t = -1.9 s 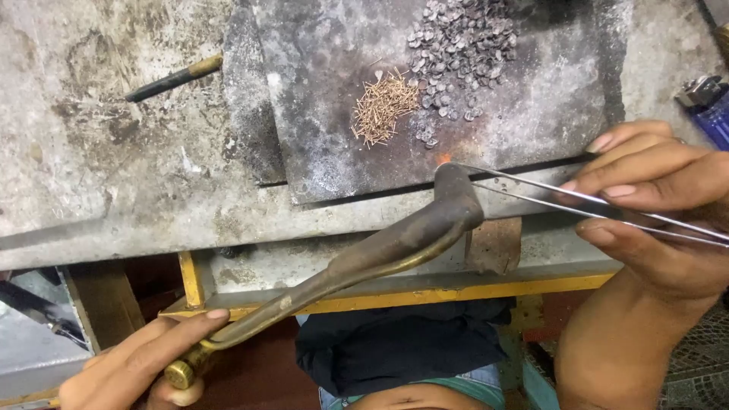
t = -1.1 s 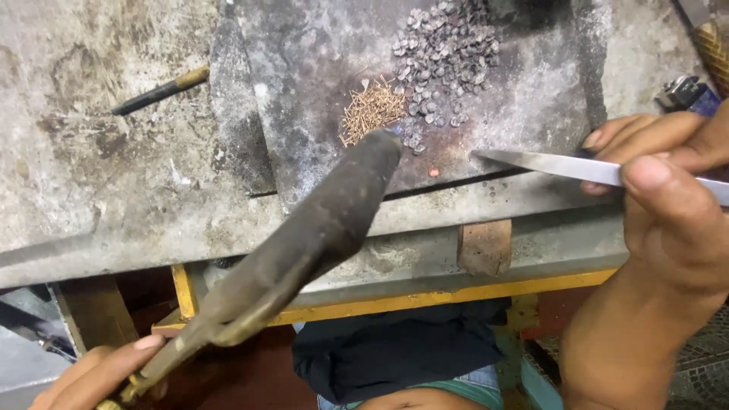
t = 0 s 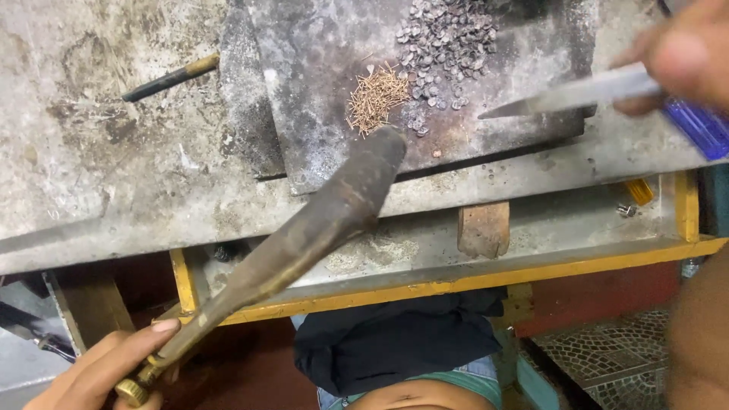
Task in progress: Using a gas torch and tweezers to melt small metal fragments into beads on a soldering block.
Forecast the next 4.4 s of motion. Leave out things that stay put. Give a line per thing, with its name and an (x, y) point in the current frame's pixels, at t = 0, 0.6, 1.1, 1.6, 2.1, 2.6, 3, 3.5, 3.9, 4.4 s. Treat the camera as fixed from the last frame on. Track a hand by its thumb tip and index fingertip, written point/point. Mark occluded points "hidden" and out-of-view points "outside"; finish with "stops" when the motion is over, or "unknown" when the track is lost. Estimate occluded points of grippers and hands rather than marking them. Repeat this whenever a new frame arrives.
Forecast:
brass gas torch: (279, 257) (343, 267) (348, 274) (343, 276) (342, 275) (343, 275) (344, 277) (341, 277) (342, 276) (326, 290)
steel tweezers: (615, 87) (587, 176) (582, 179) (576, 177) (572, 177) (570, 178) (571, 179) stops
left hand: (148, 389)/(177, 320) (174, 370)/(221, 314) (172, 375)/(224, 317) (165, 388)/(221, 315) (166, 382)/(219, 317) (166, 379)/(219, 315) (169, 375)/(224, 314) (165, 377)/(220, 315) (168, 373)/(223, 314) (165, 381)/(206, 325)
right hand: (643, 106)/(633, 84) (589, 188)/(609, 171) (593, 184)/(601, 187) (595, 183)/(596, 185) (596, 182)/(590, 184) (594, 182)/(593, 185) (597, 183)/(596, 184) (593, 182)/(592, 182) (595, 180)/(584, 188) (600, 187)/(593, 189)

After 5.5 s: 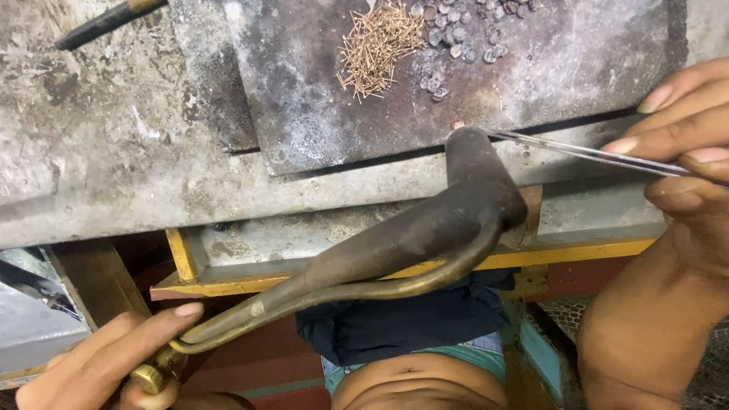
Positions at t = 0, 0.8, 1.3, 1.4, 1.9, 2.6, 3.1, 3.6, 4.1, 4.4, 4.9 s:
brass gas torch: (338, 266) (341, 267) (345, 267) (343, 266) (343, 267) (329, 281) (265, 279) (183, 261) (106, 239) (114, 236) (169, 217)
steel tweezers: (627, 161) (624, 162) (623, 163) (626, 164) (623, 164) (620, 167) (612, 164) (625, 173) (659, 183) (671, 183) (693, 176)
left hand: (140, 368)/(201, 305) (142, 367)/(203, 303) (142, 374)/(207, 303) (148, 365)/(206, 305) (143, 360)/(207, 304) (142, 383)/(184, 313) (135, 394)/(139, 321) (120, 396)/(129, 330) (110, 383)/(157, 356) (118, 377)/(164, 363) (128, 365)/(168, 334)
right hand: (655, 171)/(622, 154) (650, 168)/(618, 155) (655, 176)/(619, 154) (650, 173)/(619, 157) (651, 164)/(624, 165) (648, 161)/(624, 165) (642, 161)/(622, 170) (641, 192)/(680, 168) (618, 190)/(685, 169) (626, 185)/(704, 166) (636, 178)/(708, 164)

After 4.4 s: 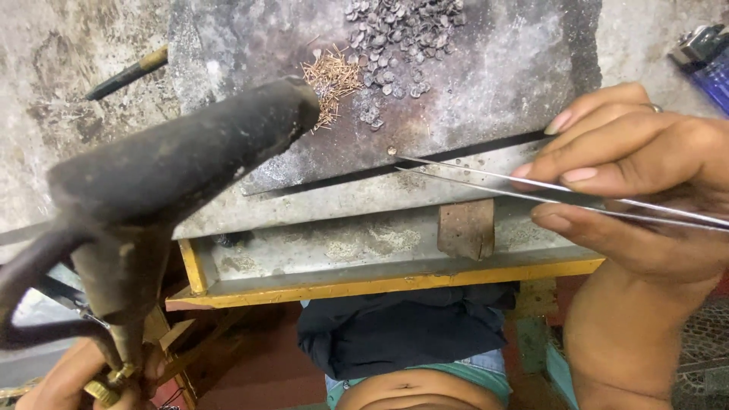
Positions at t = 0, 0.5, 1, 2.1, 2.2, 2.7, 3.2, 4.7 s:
brass gas torch: (125, 251) (166, 233) (218, 214) (260, 235) (261, 236) (259, 239) (256, 243) (301, 245)
steel tweezers: (572, 198) (589, 192) outside (606, 143) (601, 142) (589, 163) (586, 135) (597, 143)
small metal disc: (392, 150) (392, 150) outside hidden hidden hidden hidden hidden
small metal disc: hidden hidden hidden (423, 110) (424, 118) (424, 105) (428, 136) hidden
left hand: (121, 373)/(161, 363) (124, 359)/(160, 334) (171, 350)/(161, 289) (182, 370)/(182, 296) (184, 372)/(180, 292) (182, 376)/(177, 292) (175, 377)/(174, 299) (153, 341)/(196, 295)
right hand: (540, 201)/(592, 183) (547, 194)/(598, 180) outside (568, 141)/(613, 134) (572, 131)/(616, 134) (543, 172)/(588, 152) (597, 93)/(627, 144) (632, 137)/(628, 155)

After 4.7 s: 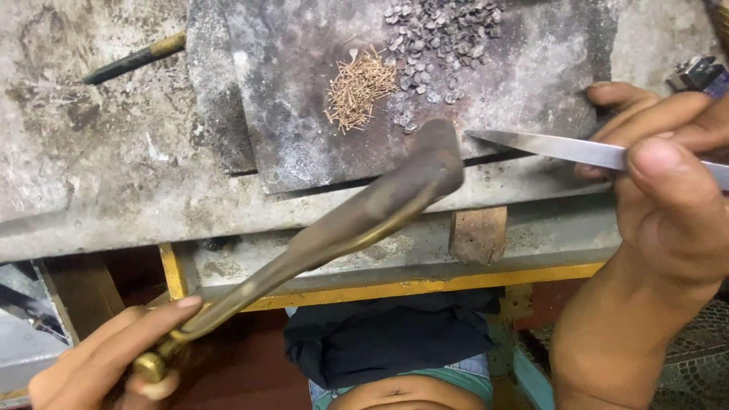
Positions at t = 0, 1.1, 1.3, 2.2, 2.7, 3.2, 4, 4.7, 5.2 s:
brass gas torch: (310, 248) (242, 243) (242, 243) (244, 241) (246, 247) (312, 262) (321, 255) (337, 255) (340, 253)
steel tweezers: (609, 156) (605, 158) (613, 164) (606, 133) (535, 54) (616, 167) (596, 168) (586, 158) (588, 158)
left hand: (151, 352)/(199, 300) (122, 369)/(156, 306) (130, 369)/(155, 304) (126, 358)/(153, 302) (132, 365)/(156, 314) (133, 361)/(181, 314) (145, 353)/(195, 313) (155, 355)/(198, 310) (153, 348)/(194, 307)
right hand: (645, 152)/(637, 169) (638, 149)/(652, 158) (652, 165)/(660, 171) (654, 106)/(650, 106) (620, 51)/(611, 70) (635, 181)/(669, 165) (626, 184)/(637, 170) (633, 174)/(589, 162) (628, 176)/(587, 162)

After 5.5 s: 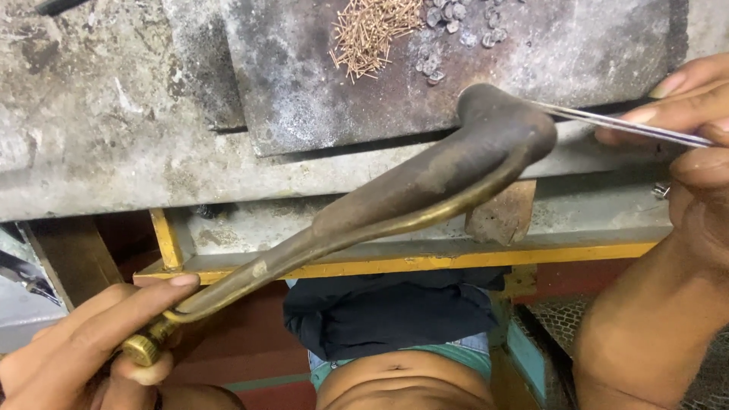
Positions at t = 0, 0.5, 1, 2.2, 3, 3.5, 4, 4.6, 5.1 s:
brass gas torch: (342, 224) (341, 224) (319, 231) (228, 195) (199, 187) (180, 177) (179, 175) (223, 191) (303, 226)
steel tweezers: (632, 126) (627, 128) (630, 131) (703, 149) outside outside (717, 121) outside outside
small metal disc: hidden hidden hidden hidden hidden hidden (456, 30) (473, 94) hidden
left hand: (140, 325)/(186, 280) (133, 327)/(186, 281) (130, 337)/(171, 280) (97, 350)/(122, 284) (93, 361)/(109, 289) (75, 345)/(101, 288) (58, 336)/(92, 283) (77, 343)/(112, 294) (123, 367)/(170, 290)
right hand: (680, 145)/(626, 130) (679, 140)/(626, 134) (687, 153)/(620, 128) (653, 156)/(715, 143) outside outside (624, 110)/(700, 93) (643, 156)/(710, 137) (632, 170)/(699, 145)

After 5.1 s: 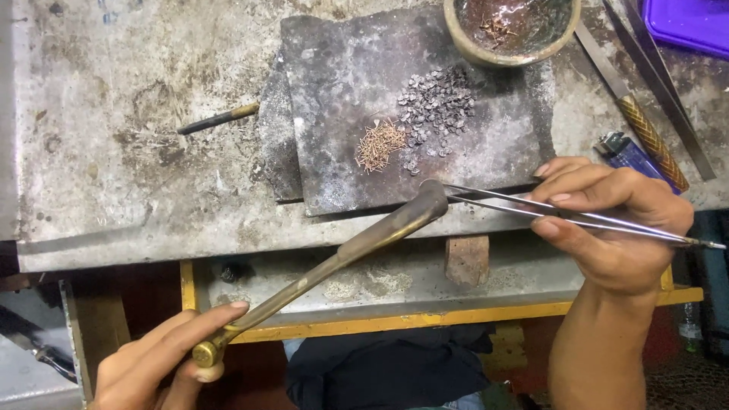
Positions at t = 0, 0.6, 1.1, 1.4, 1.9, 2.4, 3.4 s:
brass gas torch: (333, 262) (338, 262) (334, 268) (342, 275) (346, 301) (314, 300) (126, 245)
steel tweezers: (581, 219) (585, 220) (576, 218) (568, 215) (564, 197) (577, 172) (523, 183)
left hand: (210, 353)/(238, 307) (213, 361)/(241, 303) (192, 350)/(240, 306) (204, 347)/(241, 309) (179, 387)/(223, 329) (161, 409)/(195, 327) (137, 391)/(146, 383)
right hand: (534, 223)/(562, 206) (534, 223)/(564, 207) (537, 227)/(570, 211) (552, 223)/(585, 204) (597, 213)/(603, 195) (636, 185)/(608, 189) (510, 167)/(539, 179)

